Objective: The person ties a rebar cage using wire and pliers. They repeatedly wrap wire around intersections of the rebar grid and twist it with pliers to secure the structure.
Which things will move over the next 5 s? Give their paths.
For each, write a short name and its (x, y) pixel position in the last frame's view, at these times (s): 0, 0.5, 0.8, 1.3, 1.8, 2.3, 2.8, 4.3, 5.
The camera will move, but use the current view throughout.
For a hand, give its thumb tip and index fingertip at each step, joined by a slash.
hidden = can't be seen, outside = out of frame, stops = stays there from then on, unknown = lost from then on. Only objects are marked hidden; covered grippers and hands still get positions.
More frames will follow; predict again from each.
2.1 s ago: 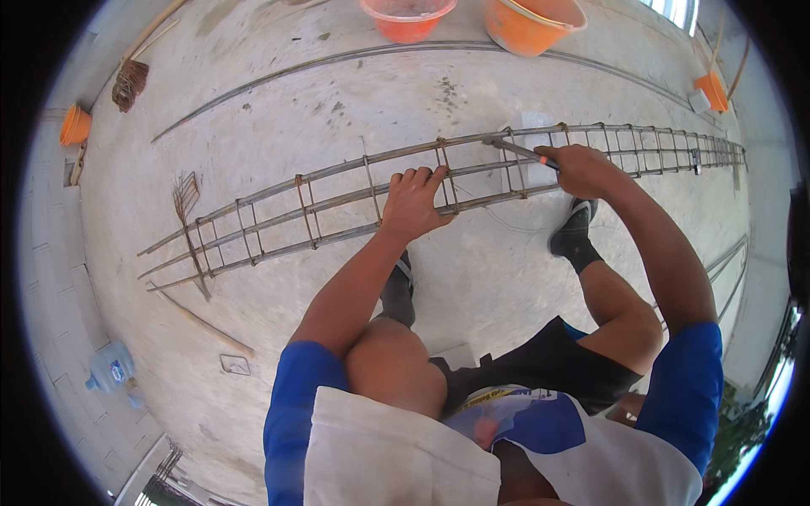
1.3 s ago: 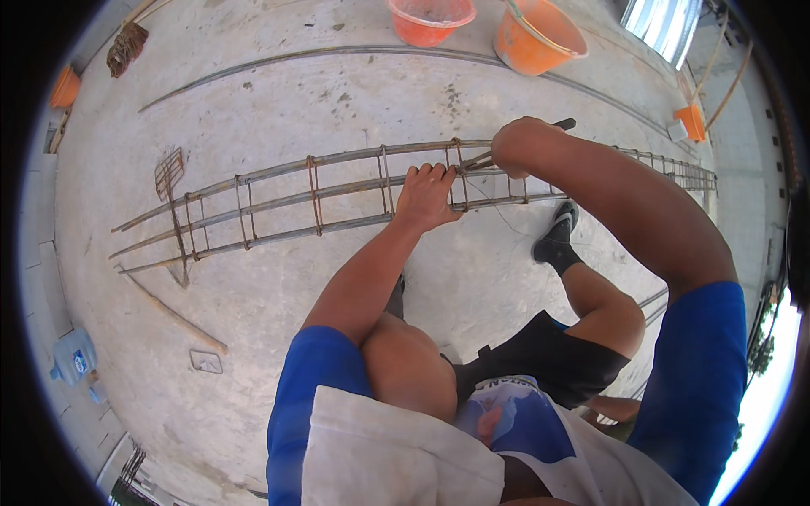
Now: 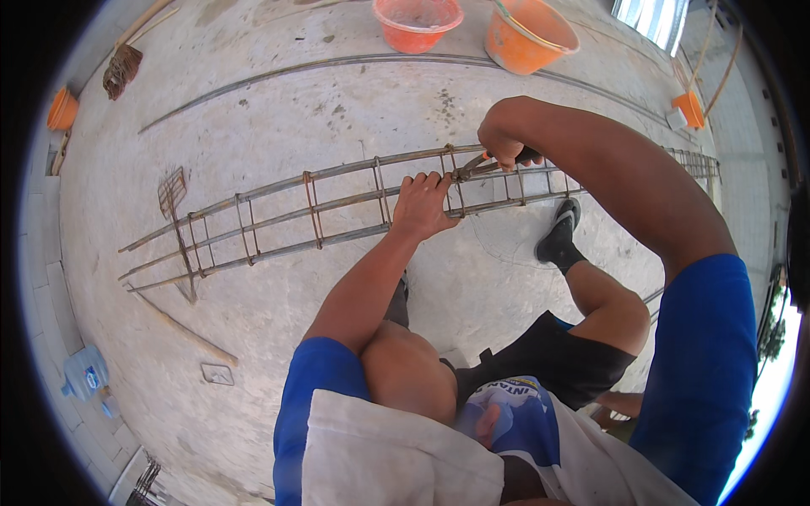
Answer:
black pincer pliers with orange bands: (483, 161) (499, 193) (505, 189) (517, 169) (528, 170) (536, 175) (529, 177) (538, 197) (556, 242)
bundle of thin tie wires: (184, 253) (184, 253) (184, 253) (184, 253) (184, 253) (184, 253) (184, 253) (184, 253) (127, 276)
single strand of tie wire: (500, 247) (487, 264) (491, 266) hidden hidden hidden (648, 231) hidden hidden
left hand: (454, 219)/(448, 178) (457, 219)/(450, 171) (472, 217)/(470, 171) (508, 186)/(512, 173) (522, 190)/(518, 162) (532, 184)/(530, 158) (531, 186)/(520, 160) (406, 146)/(385, 110) (134, 287)/(139, 297)
right hand: (510, 174)/(513, 163) (517, 222)/(518, 208) (521, 216)/(528, 212) (528, 199)/(526, 157) (543, 169)/(545, 160) (559, 190)/(559, 174) (553, 196)/(550, 193) (574, 215)/(587, 218) (576, 270)/(586, 279)

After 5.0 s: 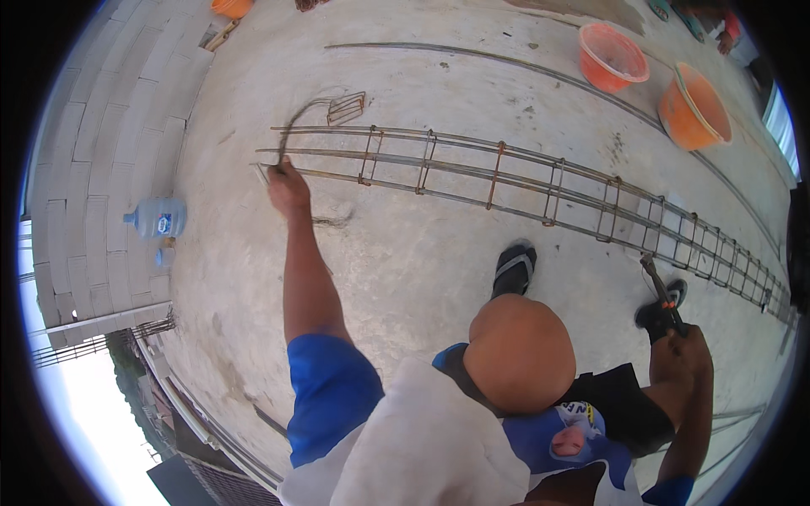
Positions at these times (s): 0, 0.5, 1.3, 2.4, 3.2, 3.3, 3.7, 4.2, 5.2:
black pincer pliers with orange bands: (666, 299) (633, 291) (562, 277) (578, 290) stops
bundle of thin tie wires: (282, 145) (279, 263) (326, 246) (326, 246) (326, 246) (326, 246) (326, 246) (326, 246) hidden
single strand of tie wire: hidden hidden hidden (707, 277) (751, 306) (752, 307) (733, 301) (710, 311) (692, 254)
left hand: (286, 156)/(283, 169) (331, 287)/(284, 278) (651, 306)/(640, 322) (665, 255)/(663, 222) (736, 283)/(740, 253) (734, 286)/(736, 256) (719, 260)/(706, 250) (715, 309)/(699, 305) (695, 229)/(692, 221)
right hand: (671, 331)/(673, 344) (640, 338)/(639, 337) (682, 398)/(687, 385) (720, 329)/(722, 316) (735, 359)/(738, 345) (735, 360)/(738, 347) (733, 356)/(735, 344) (693, 340)/(711, 315) (686, 283)/(682, 276)

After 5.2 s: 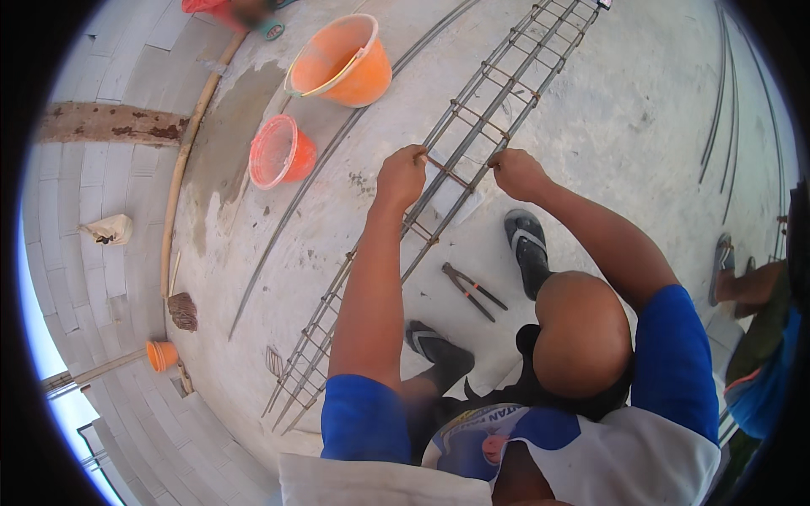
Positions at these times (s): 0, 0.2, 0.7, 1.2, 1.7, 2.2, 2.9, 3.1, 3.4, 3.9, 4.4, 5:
single strand of tie wire: (466, 158) (465, 161) (537, 165) (548, 161) (530, 119) (544, 97) (545, 109) (541, 115) (543, 115) (538, 127) (541, 89) (556, 117)
left hand: (425, 160)/(423, 151) (438, 150)/(439, 146) (441, 149)/(434, 149) (434, 156)/(433, 161) (447, 178)/(446, 173) (451, 192)/(446, 179) (446, 175)/(442, 169) (436, 168)/(437, 163) (435, 164)/(427, 159) (436, 169)/(423, 162) (430, 178)/(428, 163) (449, 174)/(446, 165)
right hand: (503, 171)/(497, 169) (488, 170)/(480, 166) (469, 174)/(466, 172) (462, 173)/(461, 175) (453, 160)/(457, 157) (444, 153)/(445, 154) (445, 158)/(448, 157) (445, 159)/(447, 158) (449, 158)/(450, 158) (458, 160)/(459, 158) (447, 177)/(448, 175) (474, 165)/(474, 164)

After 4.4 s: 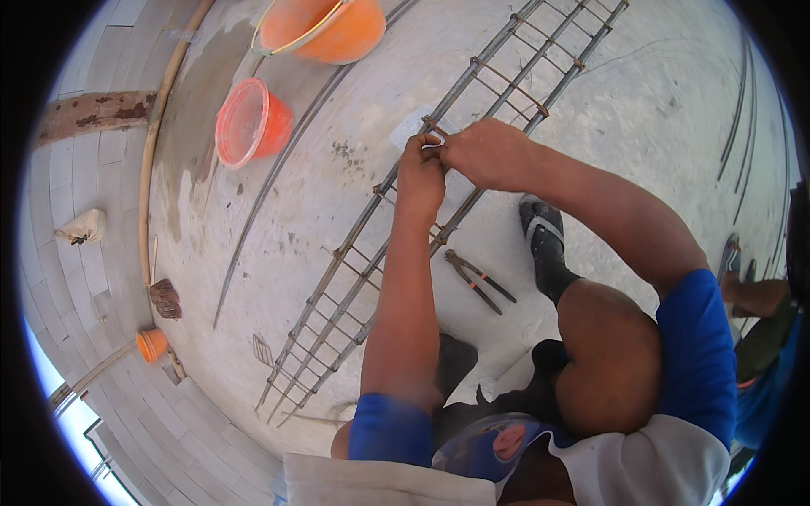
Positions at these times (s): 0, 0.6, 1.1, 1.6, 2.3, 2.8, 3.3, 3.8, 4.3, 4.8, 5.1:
black pincer pliers with orange bands: (477, 280) (477, 280) (477, 280) (479, 273) (520, 163) (494, 116) (481, 112) (476, 123) (521, 144) (514, 106) (523, 114)
single strand of tie wire: (601, 66) (614, 104) (599, 135) (599, 135) (599, 135) (599, 135) (602, 148) (566, 205) (617, 189) (655, 149) (678, 121)
left hand: (439, 162)/(435, 141) (463, 157)/(458, 145) (419, 194)/(396, 161) (399, 308)/(353, 261) (396, 297)/(356, 258) (397, 299)/(358, 258) (397, 300)/(358, 258) (428, 255)/(386, 207) (531, 142)/(509, 118) (525, 109)/(510, 90) (555, 110)/(526, 88)
right hand: (462, 163)/(463, 160) (498, 150)/(498, 147) (491, 292)/(500, 265) (481, 290)/(494, 273) (575, 173)/(516, 144) (521, 115)/(485, 86) (503, 108)/(490, 88) (509, 115)/(510, 104) (538, 168)/(553, 151) (552, 87)/(542, 73) (574, 124)/(579, 110)

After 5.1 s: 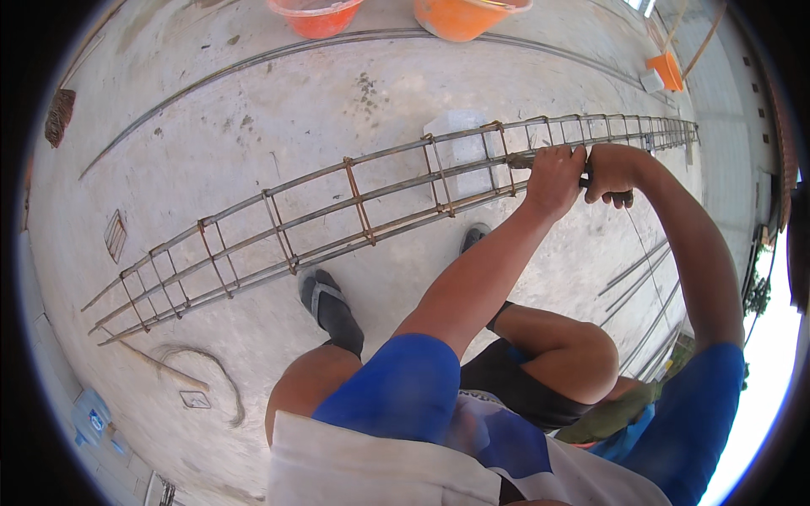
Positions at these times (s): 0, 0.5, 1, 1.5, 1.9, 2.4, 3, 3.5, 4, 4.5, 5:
black pincer pliers with orange bands: (580, 173) (588, 167) (588, 173) (583, 193) (457, 269) (273, 262) (273, 228) stops
single strand of tie wire: (637, 234) hidden hidden hidden (517, 158) (525, 206) (532, 315) (514, 273) (491, 262) (492, 254) (492, 249)
left hand: (583, 184)/(582, 162) (589, 168)/(584, 143) (582, 186)/(581, 158) (564, 186)/(541, 160) (495, 288)/(497, 227) (285, 242)/(276, 243) (484, 328)/(468, 299) (504, 297)/(482, 250) (424, 148)/(431, 141) (432, 156)/(428, 154) (421, 154)/(412, 156)
right hand: (602, 198)/(605, 194) (608, 180)/(614, 176) (601, 197)/(617, 196) (594, 241)/(603, 245) (578, 219)/(564, 206) (556, 223)/(554, 212) (588, 336)/(580, 306) (548, 302)/(534, 271) (456, 198)/(450, 199) (448, 196)/(445, 194) (434, 184)/(430, 186)

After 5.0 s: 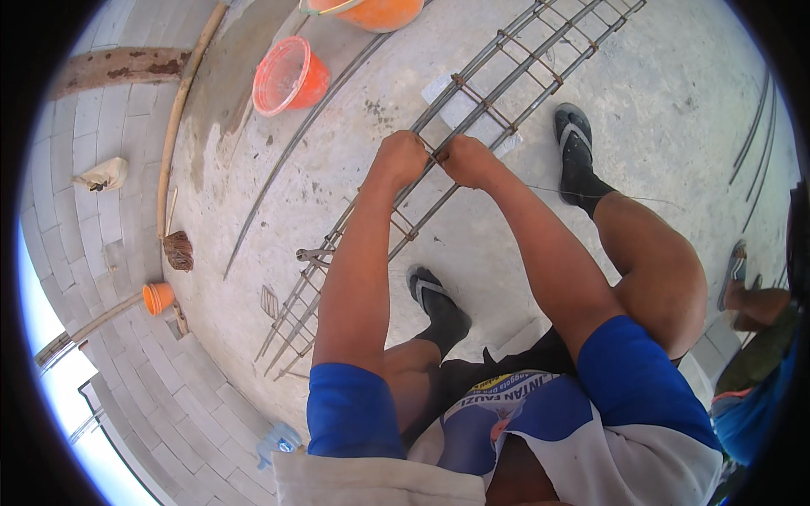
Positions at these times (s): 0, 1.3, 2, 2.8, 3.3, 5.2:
black pincer pliers with orange bands: (319, 258) (319, 258) (319, 258) (319, 258) (319, 258) (470, 146)
single strand of tie wire: (544, 190) (535, 181) (543, 184) (437, 150) (421, 147) hidden
left hand: (415, 148)/(417, 151) (435, 167)/(428, 159) (424, 163)/(425, 150) (431, 150)/(432, 147) (427, 152)/(423, 139) (443, 137)/(438, 122)
right hand: (449, 162)/(450, 164) (440, 159)/(447, 161) (441, 160)/(448, 161) (448, 147)/(455, 145) (435, 133)/(437, 127) (520, 140)/(485, 110)

